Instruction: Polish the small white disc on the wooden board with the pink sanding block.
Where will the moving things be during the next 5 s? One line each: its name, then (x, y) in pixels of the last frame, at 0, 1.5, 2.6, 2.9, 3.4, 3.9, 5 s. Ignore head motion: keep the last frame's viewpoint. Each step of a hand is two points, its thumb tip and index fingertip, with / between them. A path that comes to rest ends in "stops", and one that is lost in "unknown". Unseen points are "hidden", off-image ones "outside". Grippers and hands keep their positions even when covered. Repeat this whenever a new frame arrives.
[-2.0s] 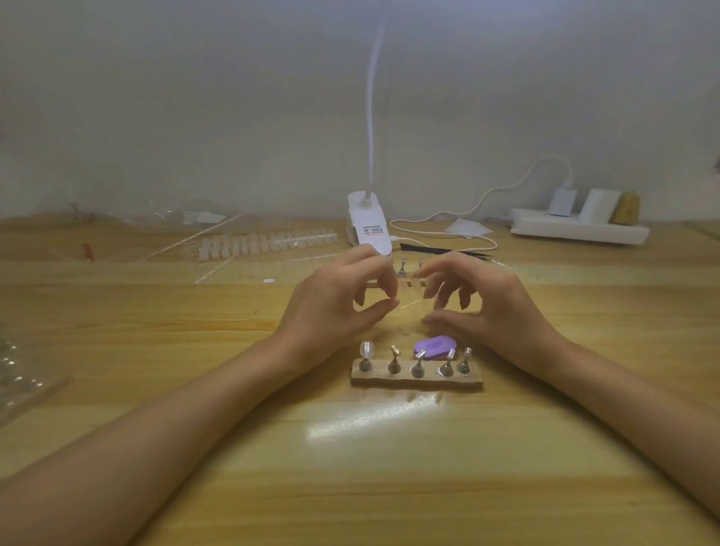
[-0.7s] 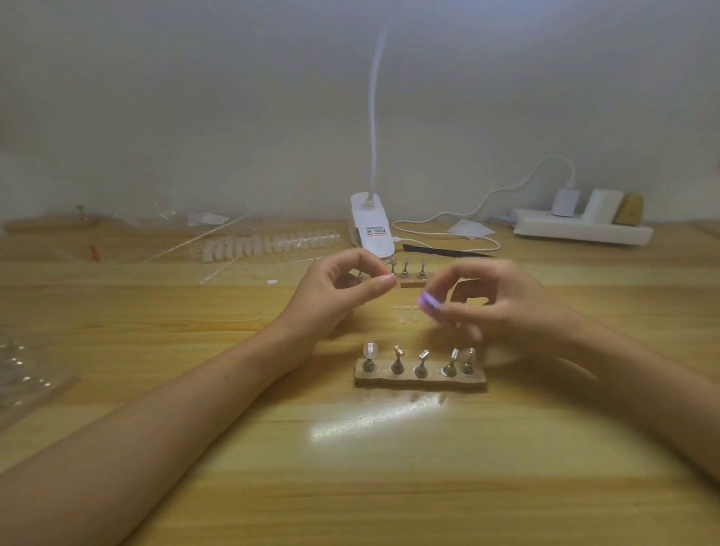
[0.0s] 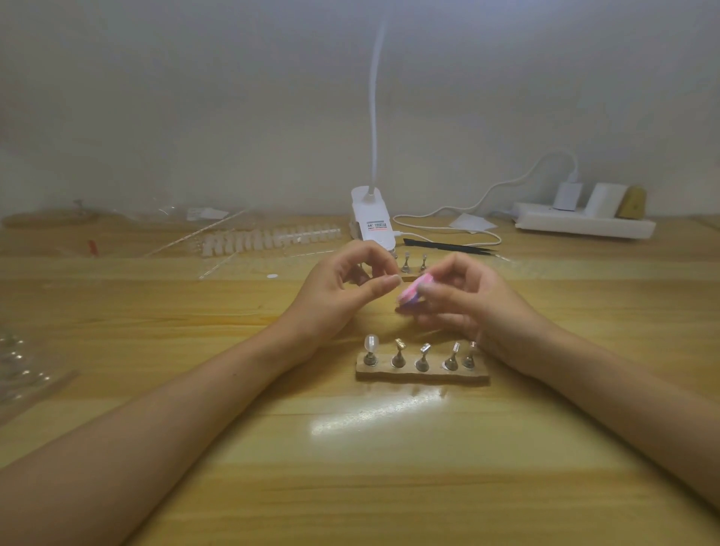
pink and purple sanding block: (414, 293) (404, 301) (414, 290) (408, 298) (410, 291) (414, 287) (405, 305)

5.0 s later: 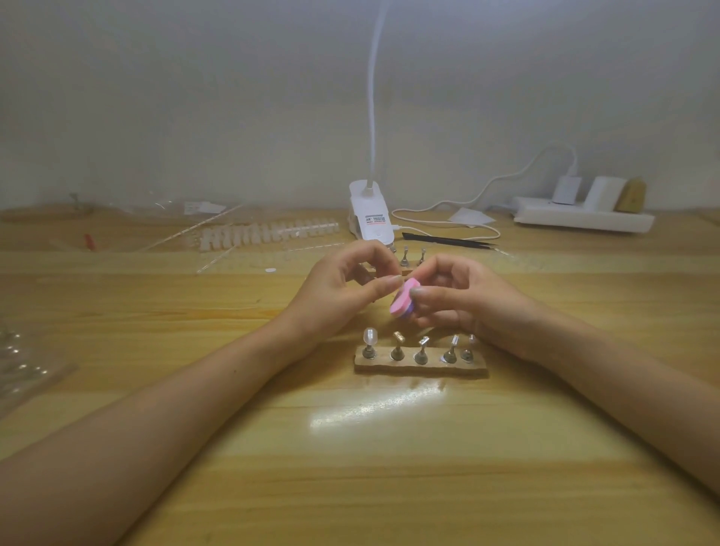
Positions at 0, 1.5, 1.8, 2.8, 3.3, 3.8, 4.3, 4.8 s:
pink and purple sanding block: (404, 298) (402, 291) (406, 291) (405, 292) (410, 280) (412, 280) (399, 303) (403, 300)
right hand: (413, 289)/(408, 284) (410, 289)/(407, 279) (416, 288)/(410, 281) (414, 290)/(410, 281) (420, 280)/(413, 273) (423, 277)/(416, 271) (409, 296)/(407, 285) (410, 295)/(411, 284)

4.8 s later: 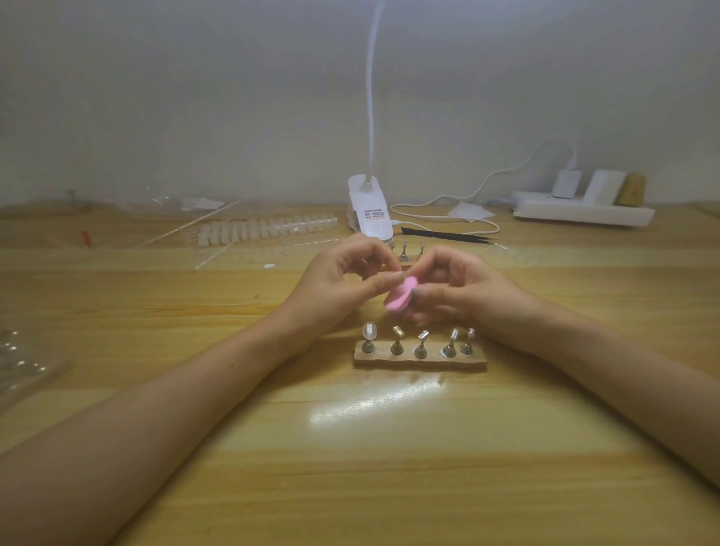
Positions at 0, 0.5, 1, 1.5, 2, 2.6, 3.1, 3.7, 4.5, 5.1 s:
pink and purple sanding block: (402, 295) (416, 269) (413, 272) (414, 278) (416, 268) (406, 306) stops
clear artificial nail tip: (403, 274) (401, 272) (400, 271) (401, 273) (403, 276) (404, 279) (405, 284) (398, 332) stops
left hand: (400, 277)/(395, 279) (399, 275)/(396, 275) (397, 274)/(393, 276) (398, 276)/(395, 277) (401, 280)/(399, 282) (408, 283)/(404, 288) (409, 286)/(409, 292) (371, 232)/(392, 267) (375, 232)/(396, 274) (393, 366)/(419, 295)
right hand: (409, 289)/(409, 279) (424, 271)/(420, 262) (423, 271)/(415, 265) (421, 272)/(412, 269) (429, 263)/(422, 258) (406, 303)/(407, 278) (402, 299)/(406, 281) (399, 343)/(400, 328) (395, 345)/(398, 330) (404, 354)/(396, 318)

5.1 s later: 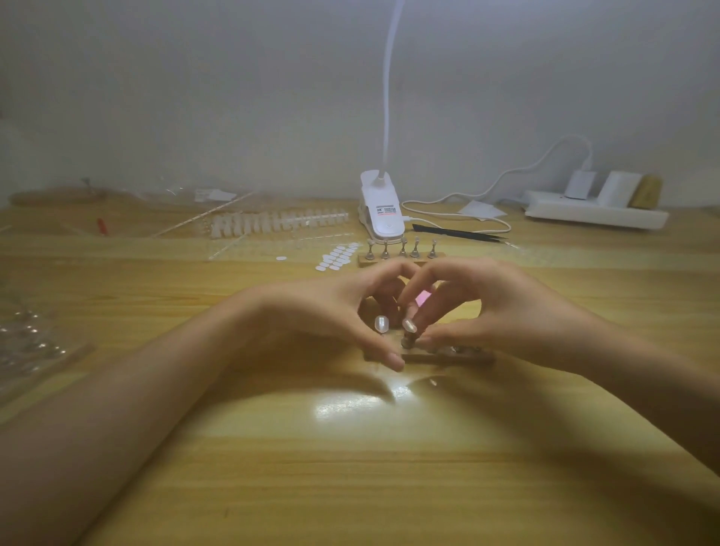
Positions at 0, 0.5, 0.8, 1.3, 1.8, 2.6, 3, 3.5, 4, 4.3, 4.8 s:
pink and purple sanding block: (421, 299) (421, 299) (421, 299) (421, 299) (421, 299) (422, 309) (413, 319) (413, 319) (416, 318) (422, 296) (436, 285)
clear artificial nail tip: hidden hidden hidden hidden hidden hidden (414, 282) (399, 249) (414, 262) (418, 276) (421, 271)
left hand: (405, 361)/(432, 291) (415, 349)/(426, 300) (410, 345)/(423, 301) (414, 343)/(428, 301) (390, 270)/(399, 271) (413, 282)/(409, 259) (407, 277)/(402, 277) (399, 250)/(390, 257) (416, 259)/(410, 262) (421, 278)/(413, 277) (420, 276)/(416, 274)
right hand: (416, 349)/(410, 313) (409, 336)/(411, 326) (404, 338)/(413, 324) (397, 309)/(422, 311) (450, 290)/(450, 275) (432, 303)/(438, 278) (428, 307)/(432, 286) (435, 297)/(441, 277) (427, 324)/(422, 311) (430, 303)/(425, 294) (446, 276)/(431, 272)

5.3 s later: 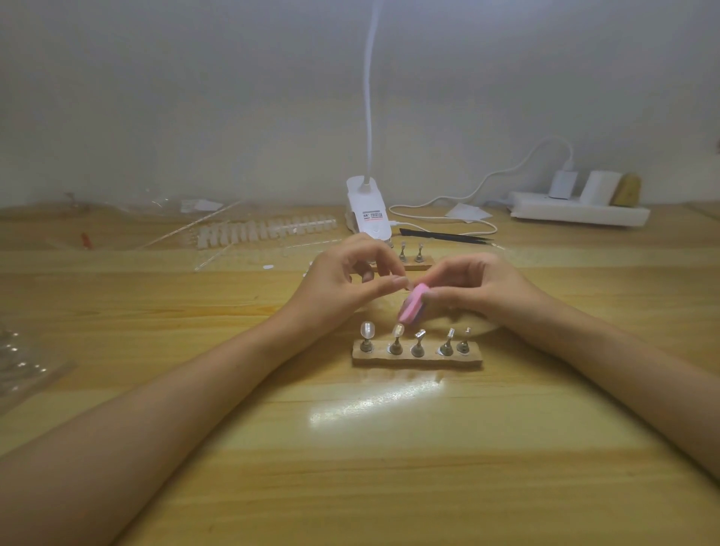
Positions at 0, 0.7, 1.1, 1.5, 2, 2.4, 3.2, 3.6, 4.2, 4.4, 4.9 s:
pink and purple sanding block: (413, 304) (413, 299) (419, 289) (423, 273) (423, 276) (422, 279) (417, 277) (421, 274) (411, 290) (408, 301) (421, 276)
right hand: (429, 286)/(416, 284) (427, 286)/(417, 281) (430, 280)/(422, 275) (433, 272)/(425, 266) (431, 274)/(423, 267) (431, 272)/(422, 269) (427, 263)/(416, 262) (427, 264)/(413, 264) (420, 275)/(409, 272) (420, 282)/(408, 276) (429, 268)/(418, 264)

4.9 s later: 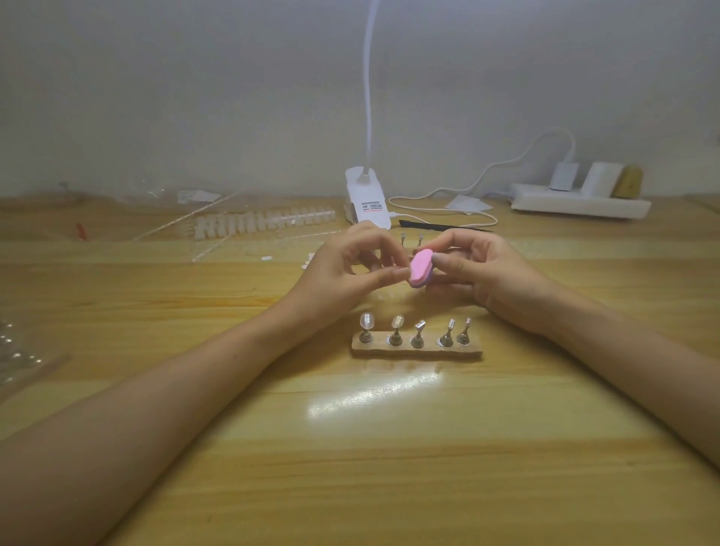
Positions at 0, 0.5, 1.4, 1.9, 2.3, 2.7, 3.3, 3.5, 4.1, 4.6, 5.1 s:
pink and purple sanding block: (421, 268) (417, 270) (410, 285) (417, 270) (406, 290) (420, 272) (412, 283) (408, 290) (417, 277) (407, 293) (406, 292)
right hand: (429, 259)/(418, 255) (426, 264)/(415, 258) (421, 274)/(410, 266) (424, 265)/(414, 261) (418, 275)/(410, 269) (429, 261)/(417, 256) (419, 275)/(410, 269) (418, 278)/(410, 270) (424, 271)/(415, 264) (418, 280)/(412, 273) (418, 279)/(411, 272)

